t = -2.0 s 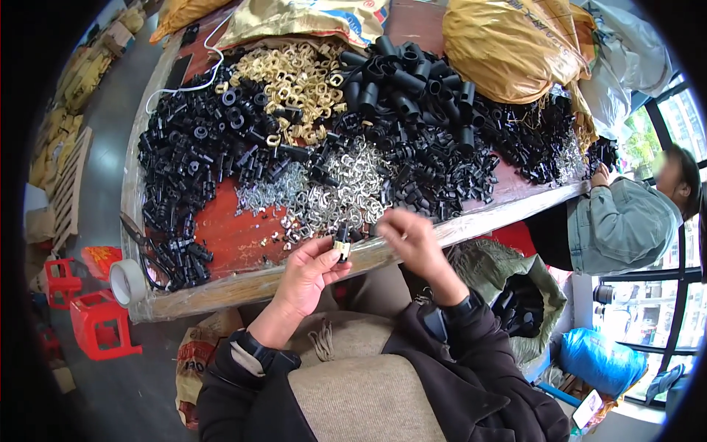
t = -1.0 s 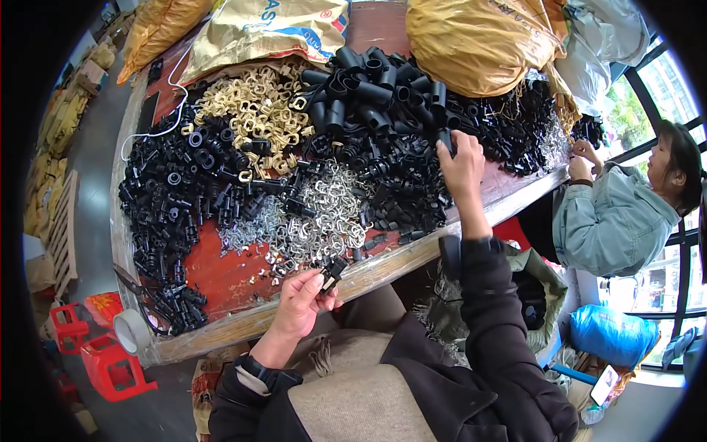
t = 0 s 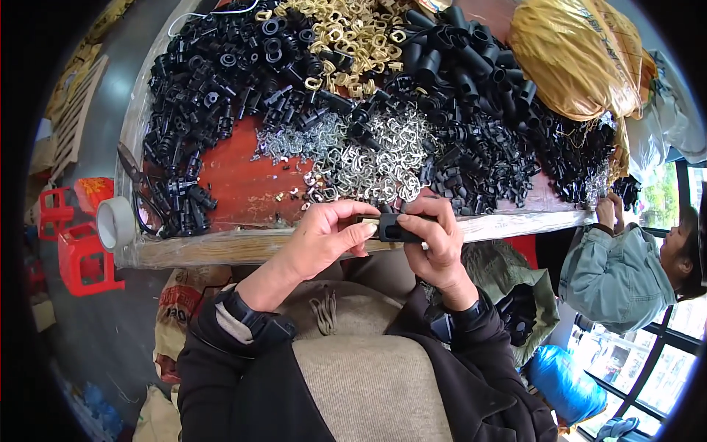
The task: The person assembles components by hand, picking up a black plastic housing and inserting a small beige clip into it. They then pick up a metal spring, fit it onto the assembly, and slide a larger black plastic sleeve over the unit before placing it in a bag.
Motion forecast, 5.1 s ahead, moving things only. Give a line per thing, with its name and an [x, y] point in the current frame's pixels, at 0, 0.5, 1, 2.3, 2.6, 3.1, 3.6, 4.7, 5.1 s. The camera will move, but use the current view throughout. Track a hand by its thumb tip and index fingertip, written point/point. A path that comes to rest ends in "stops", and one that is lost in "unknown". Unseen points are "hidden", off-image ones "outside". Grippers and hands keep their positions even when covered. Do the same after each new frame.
black plastic housing with beige clip: [370, 225] [368, 228] [359, 208] [401, 220] [401, 220] hidden hidden hidden hidden
black plastic sleeve: [400, 228] [391, 232] [388, 226] [411, 249] [419, 250] [384, 268] [393, 286] hidden hidden
black plastic housing: [365, 139] [365, 139] [365, 139] [365, 139] [365, 139] [365, 139] [365, 139] [317, 137] [260, 182]
left hand: [371, 228]/[380, 216] [370, 225]/[376, 213] [372, 227]/[351, 162] [391, 234]/[386, 186] [399, 235]/[383, 187] [401, 212]/[398, 156] [413, 239]/[405, 175] [324, 148]/[326, 136] [266, 186]/[269, 185]
right hand: [416, 236]/[404, 217] [398, 240]/[398, 213] [389, 250]/[398, 201] [420, 279]/[409, 197] [454, 287]/[425, 179] [403, 313]/[364, 215] [403, 306]/[375, 243] [418, 205]/[418, 199] [324, 175]/[325, 175]

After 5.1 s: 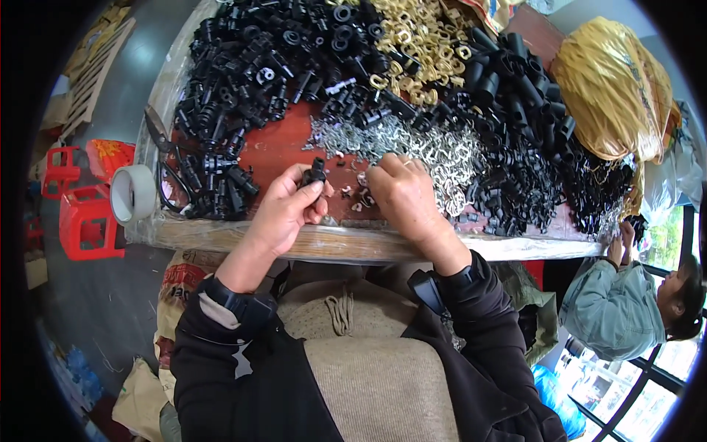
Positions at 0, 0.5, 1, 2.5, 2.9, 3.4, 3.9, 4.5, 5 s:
black plastic housing: [314, 177] [326, 194] [363, 193] [356, 183] [364, 192] [359, 191] [353, 188] [407, 218] [400, 227]
left hand: [320, 182]/[322, 181] [354, 197]/[346, 189] [382, 195]/[379, 192] [376, 184]/[371, 190] [383, 196]/[380, 197] [379, 197]/[376, 198] [373, 194]/[368, 193] [385, 212]/[399, 208] [391, 234]/[401, 224]
right hand: [378, 180]/[380, 180] [375, 181]/[377, 176] [391, 187]/[389, 184] [384, 197]/[385, 197] [392, 202]/[390, 205] [390, 200]/[389, 200] [400, 205]/[403, 205] [404, 229]/[408, 226] [397, 243]/[402, 239]

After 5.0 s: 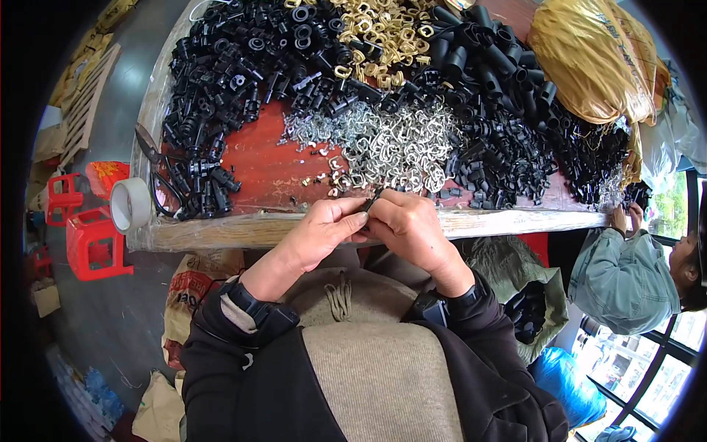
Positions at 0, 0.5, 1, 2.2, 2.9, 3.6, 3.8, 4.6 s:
black plastic housing: [370, 204] [367, 200] [370, 186] [377, 213] [389, 218] [386, 217] [370, 203] [356, 176]
curved silver metal clip: hidden hidden [427, 163] [395, 214] [387, 228] hidden hidden hidden
left hand: [366, 213]/[378, 205] [354, 203]/[367, 200] [356, 192]/[369, 186] [356, 215]/[377, 210] [371, 225]/[383, 215] [370, 228]/[381, 219] [354, 214]/[367, 207] [340, 194]/[356, 178]
right hand: [374, 222]/[377, 218] [411, 174]/[413, 170] [419, 167]/[420, 174] [398, 225]/[403, 222] [398, 227]/[403, 230] [387, 233]/[398, 232] [397, 197]/[405, 196] [387, 169]/[388, 176]

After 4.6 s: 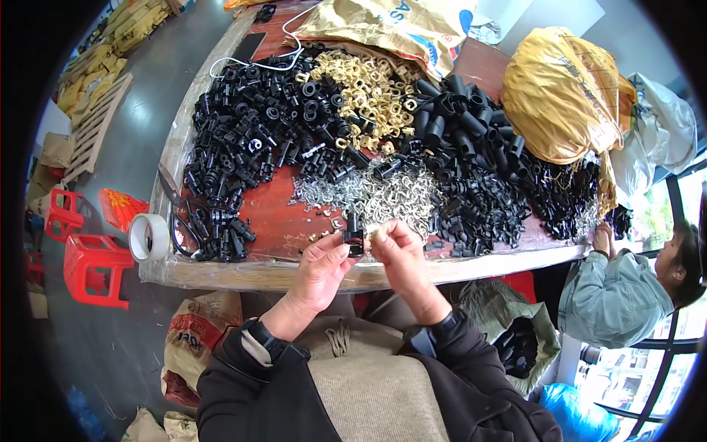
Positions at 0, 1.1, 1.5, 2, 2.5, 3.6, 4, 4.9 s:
black plastic housing: [355, 234] [371, 254] [369, 261] [376, 257] [383, 270] [378, 263] [372, 275] [377, 263]
small beige clip: [371, 233] hidden hidden [392, 271] [383, 281] [375, 271] [370, 282] [375, 271]
small black plastic button: hidden hidden hidden hidden hidden hidden [461, 246] [430, 252]
left hand: [342, 248]/[355, 235] [359, 260]/[369, 252] [355, 265]/[365, 257] [362, 264]/[372, 252] [368, 279]/[377, 271] [367, 271]/[375, 266] [362, 284]/[369, 278] [367, 270]/[374, 265]
right hand: [379, 228]/[380, 234] [379, 273]/[382, 256] [379, 282]/[380, 267] [399, 269]/[399, 272] [391, 279]/[391, 280] [460, 239]/[465, 237] [465, 239]/[467, 240] [436, 245]/[426, 239]

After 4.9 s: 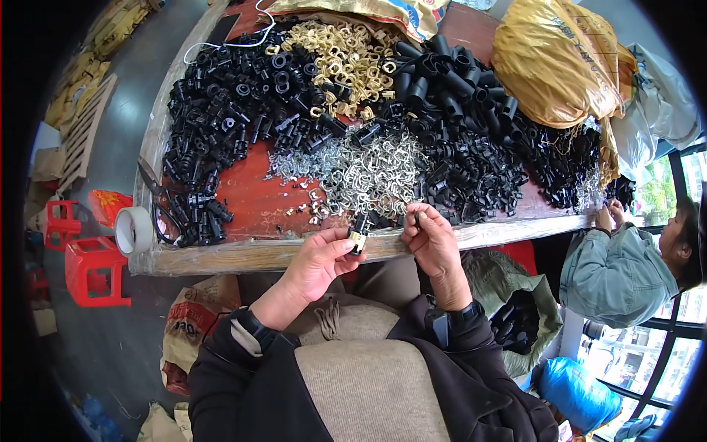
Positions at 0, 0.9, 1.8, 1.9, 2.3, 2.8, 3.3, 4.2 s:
black plastic housing: [358, 233] [370, 248] [356, 228] [352, 231] [346, 224] [352, 221] [360, 242] hidden
small beige clip: [356, 241] [359, 256] [351, 236] [348, 239] [340, 233] [345, 218] [359, 240] hidden
black plastic sleeve: hidden hidden [522, 136] [549, 146] [474, 199] [392, 222] [384, 251] [374, 262]
small black plastic button: [416, 219] [369, 250] hidden hidden hidden hidden hidden hidden
left hand: [347, 241]/[356, 235] [355, 252]/[364, 249] [343, 232]/[351, 227] [342, 237]/[351, 229] [332, 227]/[341, 217] [344, 223]/[353, 212] [362, 247]/[366, 236] [363, 247]/[370, 226]
right hand: [423, 211]/[412, 205] [366, 257]/[374, 246] [531, 142]/[537, 133] [559, 155]/[564, 145] [494, 188]/[473, 171] [393, 203]/[382, 205] [390, 226]/[375, 223] [365, 293]/[350, 227]

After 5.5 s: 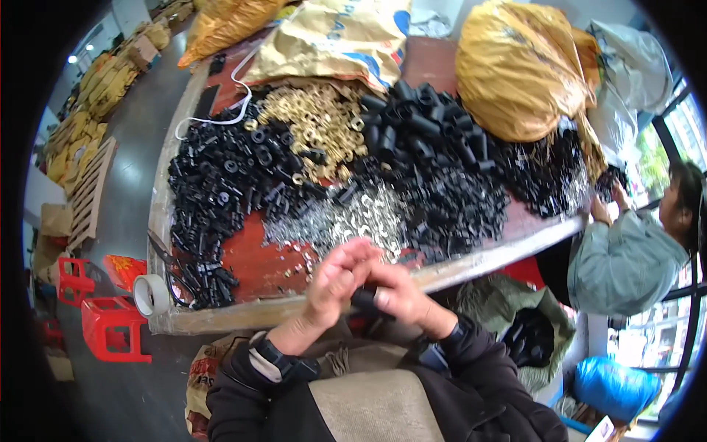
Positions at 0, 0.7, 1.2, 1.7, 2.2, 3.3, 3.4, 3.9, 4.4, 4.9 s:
black plastic sleeve: [368, 301] [386, 302] [504, 312] hidden hidden hidden hidden hidden hidden hidden
left hand: [349, 271]/[368, 236] [385, 300]/[386, 278] [358, 307]/[364, 275] unknown
right hand: [382, 302]/[355, 284] [376, 332]/[379, 271] [501, 313]/[510, 296] [482, 258]/[488, 246] [442, 221]/[448, 205] [373, 244]/[376, 239] [374, 243]/[377, 239] [330, 253]/[328, 250] [336, 252]/[334, 248] [341, 260]/[336, 254]

